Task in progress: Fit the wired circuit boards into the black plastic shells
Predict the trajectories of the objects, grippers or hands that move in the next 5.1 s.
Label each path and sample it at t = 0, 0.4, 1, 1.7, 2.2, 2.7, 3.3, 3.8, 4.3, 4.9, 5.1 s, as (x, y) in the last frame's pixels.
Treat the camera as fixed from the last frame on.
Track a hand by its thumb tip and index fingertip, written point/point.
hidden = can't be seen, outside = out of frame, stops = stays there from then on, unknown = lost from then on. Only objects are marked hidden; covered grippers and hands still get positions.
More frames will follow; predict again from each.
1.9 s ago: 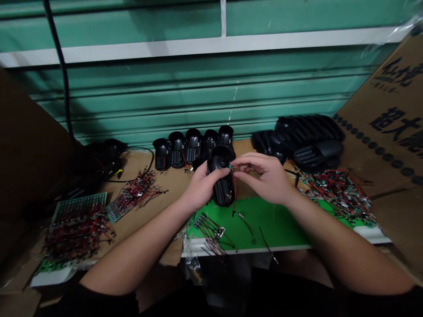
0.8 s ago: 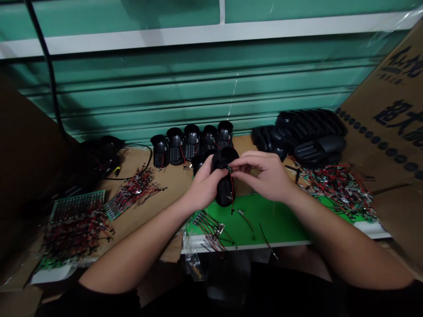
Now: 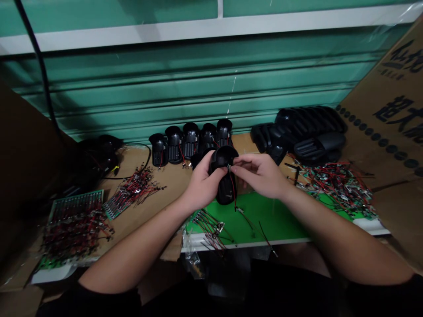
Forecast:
black plastic shell: (225, 175) (226, 175) (226, 175) (227, 170) (179, 134) (151, 145) stops
black plastic shell: hidden hidden hidden hidden hidden (278, 152) (267, 146) (271, 161) (272, 161) (229, 167) (215, 159)
small wired circuit board: (229, 168) (231, 169) (232, 171) (231, 165) (186, 133) (159, 148) stops
left hand: (228, 167)/(229, 158) (230, 169)/(229, 162) (231, 166)/(228, 161) (232, 163)/(225, 160) (173, 133)/(169, 136) (153, 143)/(144, 145) (153, 143)/(144, 145) (188, 143)/(185, 143) (206, 156)/(205, 156) (239, 170)/(232, 163) (227, 160)/(219, 158)
right hand: (226, 173)/(230, 169) (224, 174)/(232, 173) (225, 173)/(230, 173) (226, 167)/(231, 170) (231, 162)/(230, 159) (232, 164)/(231, 161) (258, 147)/(257, 144) (263, 160)/(272, 160) (266, 176)/(276, 163) (227, 198)/(226, 167) (231, 197)/(238, 184)

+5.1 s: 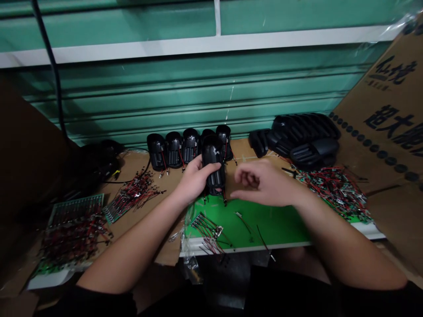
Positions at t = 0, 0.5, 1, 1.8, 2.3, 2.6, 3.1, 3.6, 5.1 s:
black plastic shell: (213, 164) (209, 162) (203, 160) (207, 165) (207, 165) (210, 167) (207, 166) (220, 172) (223, 178)
small wired circuit board: (240, 216) (242, 211) (256, 150) (227, 169) (230, 168) (230, 174) (227, 172) (230, 167) (229, 173)
left hand: (225, 164)/(218, 163) (220, 162)/(212, 160) (222, 162)/(212, 162) (230, 166)/(217, 162) (228, 166)/(218, 164) (232, 168)/(223, 168) (231, 169)/(221, 166) (228, 169)/(225, 162) (231, 172)/(229, 167)
right hand: (229, 201)/(236, 188) (245, 212)/(244, 211) (251, 144)/(257, 146) (225, 176)/(226, 166) (227, 174)/(235, 167) (228, 173)/(230, 173) (228, 178)/(225, 170) (233, 170)/(227, 165) (224, 179)/(231, 179)

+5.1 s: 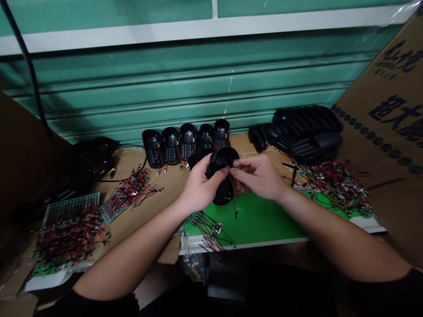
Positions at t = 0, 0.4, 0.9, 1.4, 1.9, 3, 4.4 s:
black plastic shell: (223, 175) (224, 175) (242, 158) (231, 168) stops
black plastic shell: hidden hidden (258, 134) (258, 134) (258, 134) (253, 157) hidden
small wired circuit board: (229, 170) (230, 170) (250, 156) (238, 167) (241, 170) stops
strip of wired circuit boards: (206, 227) (206, 227) (206, 227) (206, 227) (206, 227) (208, 240) (227, 158)
left hand: (231, 169)/(228, 163) (231, 168)/(227, 165) (212, 156)/(206, 150) (207, 156)/(201, 150) (210, 158)/(205, 155) (197, 237)/(204, 238) (234, 168)/(225, 163)
right hand: (224, 176)/(230, 175) (225, 172)/(233, 178) (245, 155)/(250, 163) (235, 167)/(238, 169) (257, 145)/(262, 139) (253, 172)/(257, 168) (229, 167)/(231, 168)

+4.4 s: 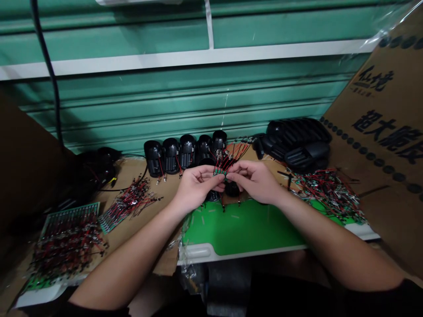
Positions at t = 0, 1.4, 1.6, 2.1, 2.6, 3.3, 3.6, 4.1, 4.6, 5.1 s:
strip of wired circuit boards: (223, 167) (203, 156) (201, 155) (219, 184) (230, 229) (229, 233) stops
small wired circuit board: hidden (232, 183) (235, 184) (245, 171) (240, 164) (231, 177) (226, 179) (222, 178) (238, 169) (254, 151)
small wired circuit board: hidden hidden hidden hidden hidden hidden hidden hidden (219, 170) (235, 222)
left hand: (230, 177)/(222, 172) (211, 160)/(204, 160) (210, 159)/(205, 160) (214, 177)/(214, 171) (222, 222)/(225, 218) (230, 181)/(227, 185) (226, 186)/(224, 186) (219, 179)/(218, 181) (217, 177)/(215, 178) (227, 218)/(228, 222)
right hand: (226, 176)/(228, 177) (230, 178)/(237, 185) (233, 182)/(241, 188) (246, 172)/(250, 177) (238, 164)/(242, 165) (230, 176)/(233, 177) (225, 180)/(229, 181) (222, 182)/(228, 187) (239, 171)/(241, 170) (250, 152)/(251, 149)

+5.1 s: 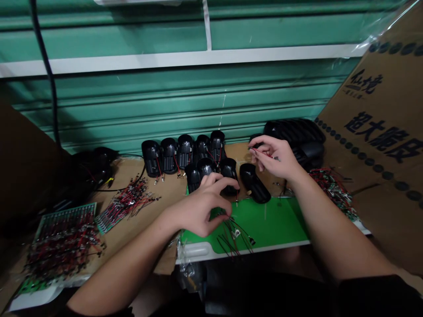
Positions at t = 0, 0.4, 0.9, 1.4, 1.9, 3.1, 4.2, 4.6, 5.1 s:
black plastic shell: (254, 183) (254, 183) (255, 183) (231, 189) (216, 178) (215, 177) (222, 185) stops
small wired circuit board: (252, 151) (251, 157) (252, 164) (241, 163) (236, 164) (238, 171) (223, 177) stops
left hand: (225, 217)/(226, 220) (227, 215)/(226, 214) (228, 197)/(227, 195) (236, 189)/(227, 170) (219, 171)/(212, 177) (221, 172)/(211, 173) (229, 183)/(223, 175) stops
right hand: (247, 151)/(249, 149) (251, 155)/(250, 151) (252, 167)/(249, 162) (238, 168)/(241, 158) (234, 162)/(237, 160) (238, 171)/(235, 167) (223, 180)/(231, 177) (222, 179)/(227, 183) (222, 182)/(227, 184)

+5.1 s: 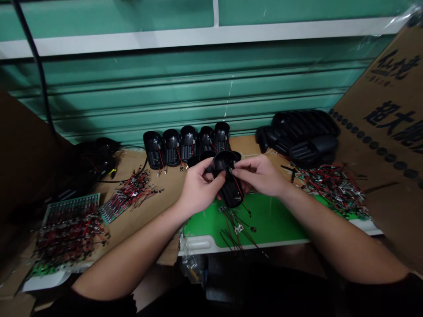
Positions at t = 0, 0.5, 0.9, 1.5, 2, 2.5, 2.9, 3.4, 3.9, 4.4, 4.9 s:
black plastic shell: (228, 179) (253, 142) (233, 166) stops
black plastic shell: hidden hidden (263, 135) (263, 135) (263, 135) (262, 135) (251, 141) (245, 148) stops
small wired circuit board: (231, 171) (258, 141) (239, 162) (237, 165) stops
small wired circuit board: (239, 219) (239, 219) (239, 219) (235, 222) (237, 225) (242, 213) (229, 169) (228, 169) (235, 179) (255, 155) (245, 151)
left hand: (232, 174)/(226, 169) (234, 185)/(233, 174) (229, 227)/(233, 219) (228, 223)/(226, 221) (231, 225)/(233, 226) (242, 218)/(241, 215) (235, 174)/(228, 172) (235, 173)/(227, 167) (233, 179)/(234, 175) (230, 178)/(230, 170) (229, 178)/(231, 174)
right hand: (227, 175)/(231, 178) (251, 141)/(258, 148) (234, 162)/(239, 157) (235, 164)/(240, 160) (254, 150)/(258, 148) (262, 146)/(265, 147) (257, 152)/(259, 150) (255, 162)/(255, 156) (231, 181)/(228, 182) (249, 152)/(253, 155) (239, 151)/(239, 151)

